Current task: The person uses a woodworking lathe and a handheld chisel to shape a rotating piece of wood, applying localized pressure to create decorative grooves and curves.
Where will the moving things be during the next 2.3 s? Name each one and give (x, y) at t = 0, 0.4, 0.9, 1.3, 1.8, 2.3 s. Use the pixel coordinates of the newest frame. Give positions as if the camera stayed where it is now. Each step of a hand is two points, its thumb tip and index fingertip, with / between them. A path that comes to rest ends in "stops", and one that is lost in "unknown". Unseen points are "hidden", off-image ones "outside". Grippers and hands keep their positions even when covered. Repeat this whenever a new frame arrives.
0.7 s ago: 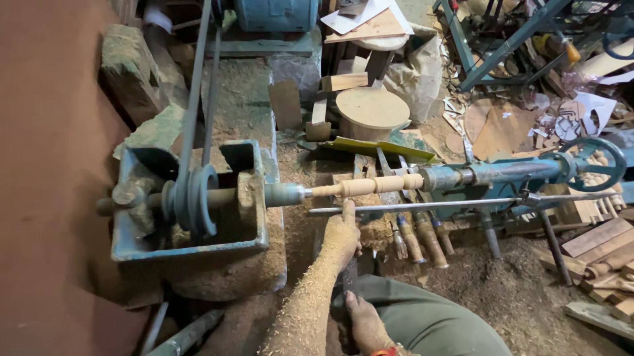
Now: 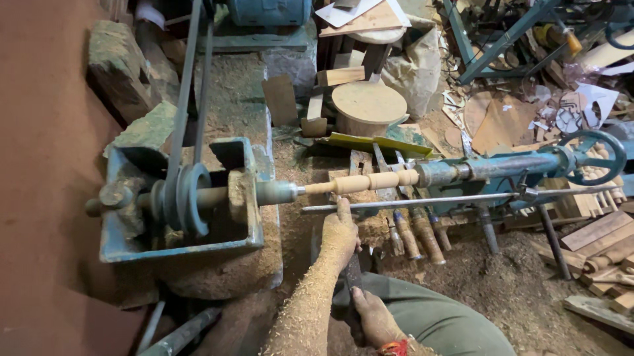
right hand: (357, 288)/(349, 309) (364, 286)/(365, 303) (358, 287)/(352, 304) (347, 289)/(341, 305) (346, 287)/(340, 301) (363, 286)/(357, 306)

